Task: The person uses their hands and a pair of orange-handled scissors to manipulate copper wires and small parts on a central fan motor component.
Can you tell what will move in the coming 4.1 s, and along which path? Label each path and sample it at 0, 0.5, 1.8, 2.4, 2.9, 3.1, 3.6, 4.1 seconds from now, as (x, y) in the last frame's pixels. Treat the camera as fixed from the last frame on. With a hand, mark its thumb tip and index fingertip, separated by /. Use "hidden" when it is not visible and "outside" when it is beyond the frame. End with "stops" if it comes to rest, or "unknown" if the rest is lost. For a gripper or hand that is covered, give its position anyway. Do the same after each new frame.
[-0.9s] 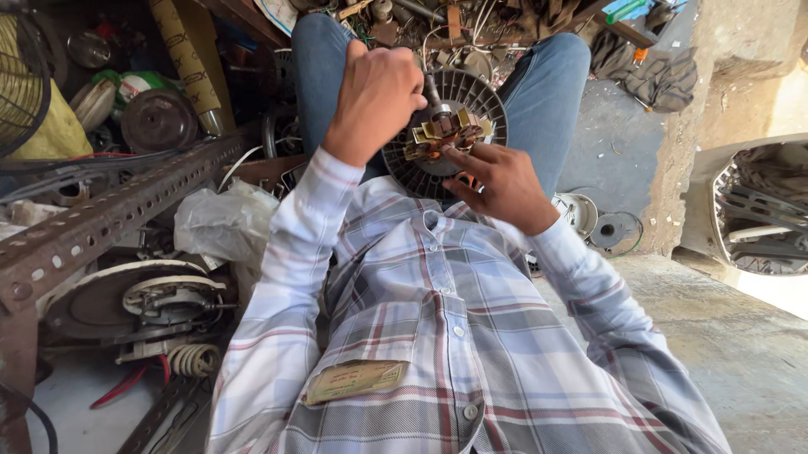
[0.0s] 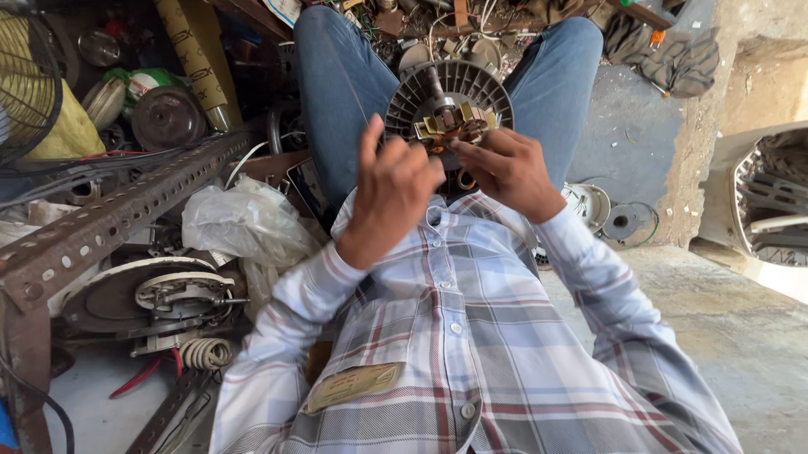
fan motor stator with round black housing: (448, 122) (451, 135) (462, 134) (445, 118) (448, 131) (475, 137) (447, 120) (449, 129)
left hand: (438, 176)/(430, 178) (459, 45)/(446, 44) (479, 66)/(466, 61) (435, 151)/(434, 156) (447, 22)/(439, 32) (465, 96)/(456, 110) (431, 149)/(425, 153) (431, 75)/(421, 75)
right hand: (466, 166)/(456, 146) (457, 83)/(463, 73) (446, 89)/(448, 76) (461, 163)/(452, 142) (449, 89)/(451, 76) (457, 86)/(452, 79) (456, 168)/(452, 147) (468, 89)/(486, 86)

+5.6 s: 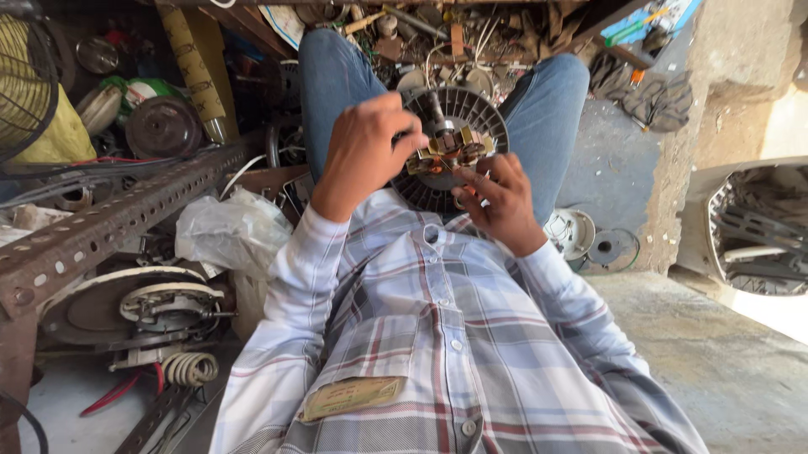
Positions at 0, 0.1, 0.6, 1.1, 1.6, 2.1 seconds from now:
thin copper wire: hidden hidden hidden (357, 125) (369, 133) (379, 140)
left hand: (427, 143)/(411, 136) (428, 124)/(413, 121) (463, 71)/(452, 65) (446, 219)/(444, 209) (441, 78)/(429, 77) (459, 205)/(458, 203)
right hand: (455, 188)/(457, 167) (453, 193)/(452, 167) (442, 118)/(436, 109) (462, 156)/(462, 151) (478, 133)/(490, 141) (471, 122)/(467, 114)

